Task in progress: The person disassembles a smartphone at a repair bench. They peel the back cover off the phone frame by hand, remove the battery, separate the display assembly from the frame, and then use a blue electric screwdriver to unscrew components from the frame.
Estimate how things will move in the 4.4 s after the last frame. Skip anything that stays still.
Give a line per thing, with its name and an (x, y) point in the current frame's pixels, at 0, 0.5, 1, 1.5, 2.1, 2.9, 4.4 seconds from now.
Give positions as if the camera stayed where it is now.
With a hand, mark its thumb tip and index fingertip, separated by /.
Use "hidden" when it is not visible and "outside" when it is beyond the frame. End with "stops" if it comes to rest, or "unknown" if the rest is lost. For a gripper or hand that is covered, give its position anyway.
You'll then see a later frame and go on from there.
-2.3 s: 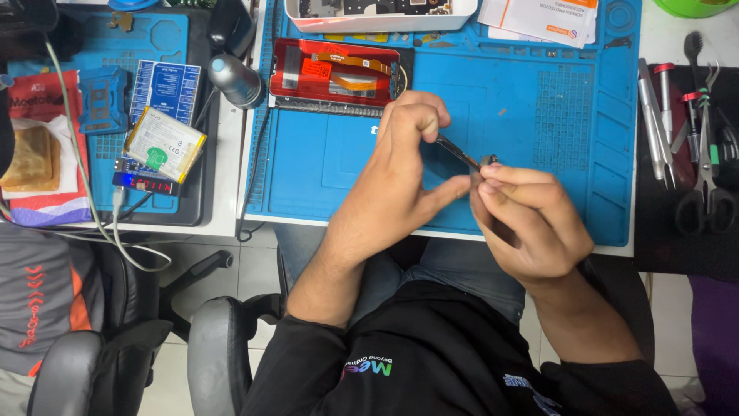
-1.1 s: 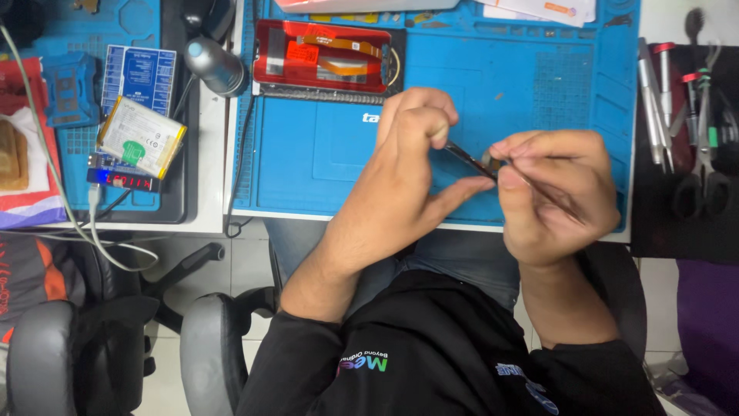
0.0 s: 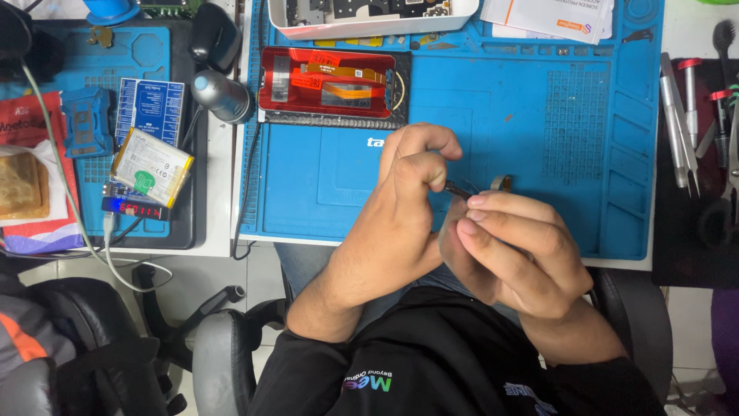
black phone frame: (458, 190) (462, 205) (459, 214) (469, 230) (518, 307) (535, 306) (500, 274)
phone display panel with orange flex cable: (454, 194) (458, 209) (455, 218) (465, 235) (524, 332) (522, 313) (487, 275)
thin metal pry card: (464, 248) (505, 251) (508, 253) (524, 264) (604, 354) (591, 313) (546, 303)
left hand: (466, 203)/(436, 179) (473, 226)/(445, 191) (471, 235)/(441, 203) (497, 259)/(447, 226) (554, 324)/(511, 320) (528, 321)/(515, 284) (506, 259)/(482, 245)
right hand: (448, 222)/(460, 221) (466, 215)/(488, 215) (464, 218)/(485, 215) (488, 244)/(503, 244) (582, 349)/(593, 347) (556, 311)/(572, 314) (527, 307)/(536, 301)

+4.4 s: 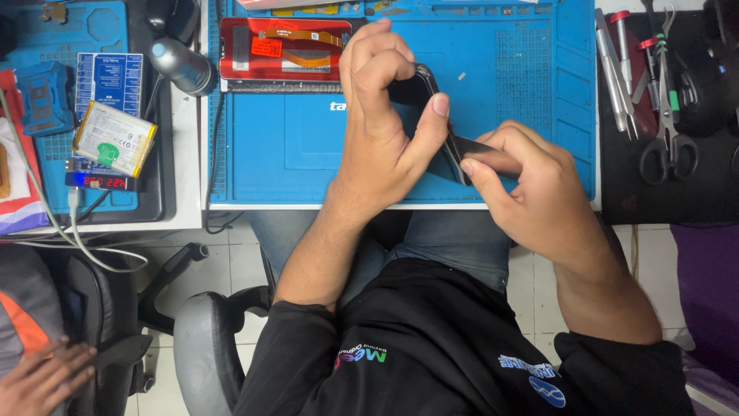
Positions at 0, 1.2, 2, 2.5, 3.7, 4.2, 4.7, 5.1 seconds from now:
black phone frame: (432, 106) (459, 179) (471, 192) (466, 191) (434, 125) (434, 98) (446, 123) (454, 134)
phone display panel with orange flex cable: (420, 110) (461, 190) (474, 199) (470, 197) (436, 132) (436, 104) (447, 128) (456, 139)
thin metal pry card: (485, 155) (507, 163) (505, 178) (497, 184) hidden hidden hidden (530, 123)
left hand: (439, 100)/(407, 61) (442, 195)/(425, 171) (471, 212)/(471, 192) (468, 207)/(464, 186) (445, 138)/(431, 121) (443, 111)/(431, 93) (452, 132)/(442, 118) (458, 142)/(447, 127)
right hand: (468, 162)/(476, 155) (506, 183)/(499, 160) (509, 194)/(507, 176) (505, 199)/(505, 183) unknown

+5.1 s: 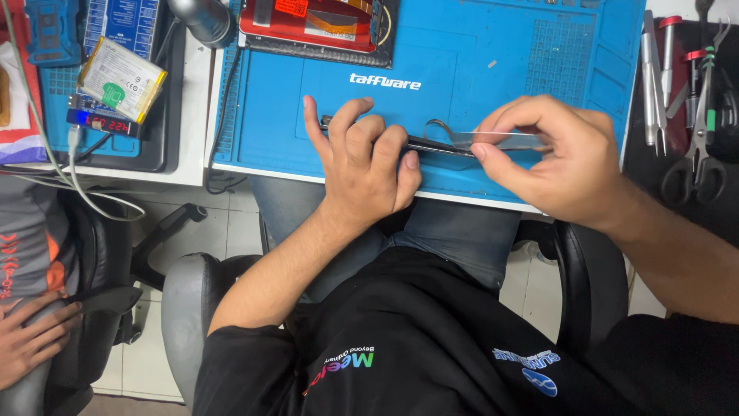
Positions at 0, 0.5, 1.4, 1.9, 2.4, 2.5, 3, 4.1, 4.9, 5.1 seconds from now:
black phone frame: (408, 141) (405, 141) (397, 139) (385, 137) (394, 156) (402, 162) (439, 132) (404, 106) (411, 82) (428, 84)
phone display panel with orange flex cable: (410, 148) (407, 147) (399, 145) (387, 144) (396, 166) (406, 171) (443, 143) (406, 114) (427, 107) (431, 106)
thin metal pry card: (502, 141) (500, 153) (489, 170) (480, 157) (480, 111) (485, 103) (519, 75) (487, 119) (507, 76) (511, 65)
left hand: (413, 151)/(400, 131) (410, 150)/(397, 130) (403, 147)/(388, 132) (392, 146)/(376, 132) (426, 199)/(415, 150) (432, 209)/(425, 150) (447, 188)/(456, 109) (450, 119)/(395, 96) (467, 127)/(421, 84) (466, 123)/(422, 73)
right hand: (484, 149)/(501, 133) (469, 153)/(483, 139) (474, 186)/(472, 162) (457, 167)/(458, 143) (472, 143)/(460, 113) (478, 137)/(467, 111) (505, 118)/(493, 90) (465, 108)/(476, 92) (470, 80)/(481, 50) (480, 72)/(486, 57)

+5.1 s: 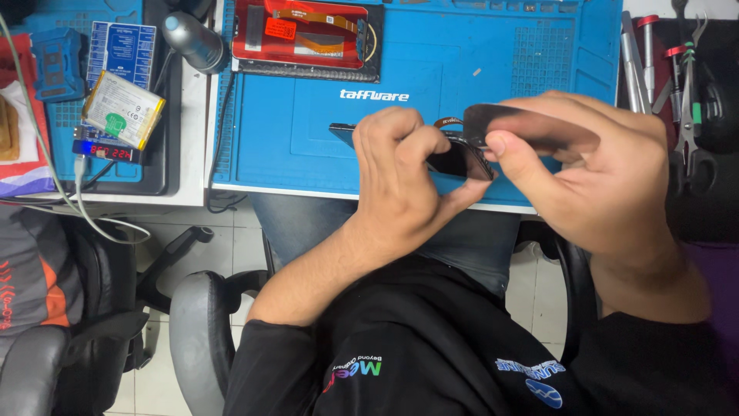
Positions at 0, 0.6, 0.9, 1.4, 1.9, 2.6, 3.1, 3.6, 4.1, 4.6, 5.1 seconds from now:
black phone frame: (445, 139) (451, 144) (435, 142) (412, 121) (432, 135) (479, 154) (494, 150) (461, 95) outside (448, 73) (448, 91)
phone display panel with orange flex cable: (448, 158) (454, 159) (438, 158) (424, 145) (437, 155) (483, 177) (495, 173) (455, 115) (450, 17) (449, 92) (448, 111)
thin metal pry card: (525, 127) (517, 122) (512, 158) (507, 147) (502, 134) (519, 122) (509, 134) (526, 108) (545, 80) (565, 50) (543, 136)
left hand: (481, 168)/(441, 135) (483, 167)/(444, 125) (471, 170)/(422, 124) (467, 159)/(410, 118) (475, 170)/(428, 126) (530, 193)/(488, 130) (534, 187)/(506, 137) (511, 111)/(463, 68) (504, 38)/outside (496, 95)/(447, 59) (483, 117)/(445, 80)
right hand: (496, 133)/(501, 120) (493, 134)/(498, 122) (475, 150)/(479, 130) (465, 135)/(466, 112) (483, 147)/(480, 124) (551, 183)/(552, 149) (576, 188)/(584, 170) outside outside outside (495, 87)/(511, 58)

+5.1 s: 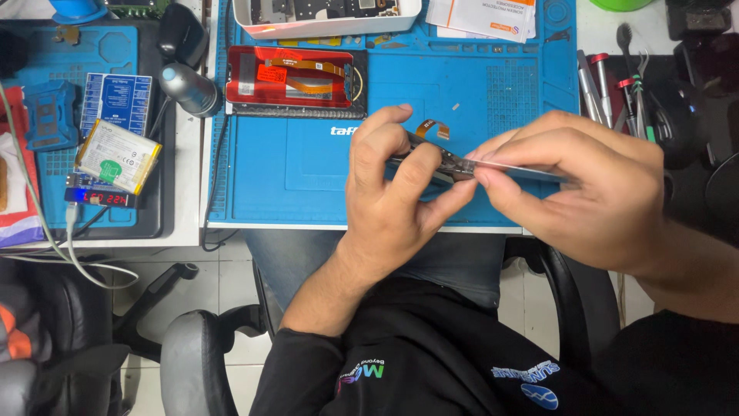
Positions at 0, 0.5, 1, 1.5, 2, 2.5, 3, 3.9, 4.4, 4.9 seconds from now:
black phone frame: (439, 159) (429, 151) (436, 159) (435, 169) (433, 148) (422, 148) (415, 143) (480, 162) (519, 206) (533, 235)
phone display panel with orange flex cable: (440, 177) (441, 173) (451, 187) (459, 213) (471, 200) (459, 195) (457, 180) (519, 190) (589, 234) (605, 246)
thin metal pry card: (520, 171) (509, 169) (518, 167) (530, 151) (540, 143) (525, 128) (565, 102) stops
left hand: (471, 179)/(437, 154) (471, 177)/(430, 152) (459, 198)/(441, 182) (454, 229)/(464, 205) (500, 248)/(510, 208) (453, 192)/(400, 108) (457, 182)/(394, 103) (478, 189)/(483, 132) (521, 216)/(523, 134) (531, 191)/(574, 162)
right hand: (482, 165)/(493, 145) (475, 166)/(489, 148) (491, 169)/(504, 157) (509, 160)/(518, 155) (520, 147)/(529, 144) (516, 122)/(529, 104) (523, 149)/(561, 87) (553, 166)/(570, 126) (637, 202)/(640, 160) (644, 215)/(651, 172)

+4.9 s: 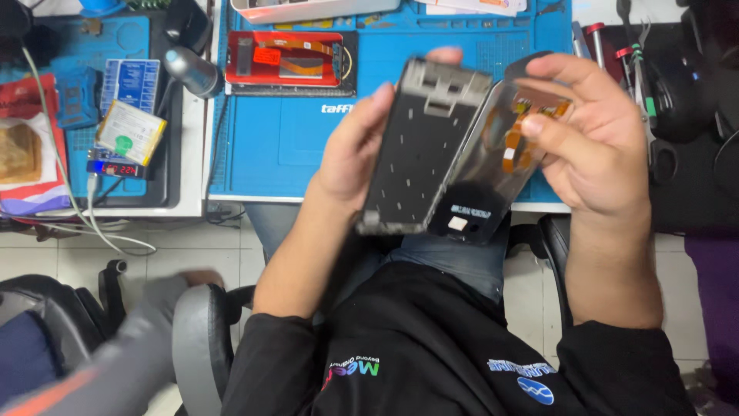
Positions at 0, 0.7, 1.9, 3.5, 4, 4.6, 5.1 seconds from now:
black phone frame: (420, 148) (399, 140) (447, 130) (435, 118) stops
phone display panel with orange flex cable: (499, 162) (480, 154) (591, 95) hidden outside stops
blue electric screwdriver: hidden outside hidden hidden hidden (212, 68) (596, 121)
left hand: (386, 85)/(444, 65) (361, 44)/(412, 22) (485, 68)/(496, 70) unknown
right hand: (533, 125)/(533, 78) (526, 89)/(527, 22) (624, 63)/(629, 19) outside (625, 4)/outside (486, 157)/(518, 74) (604, 91)/(596, 65)

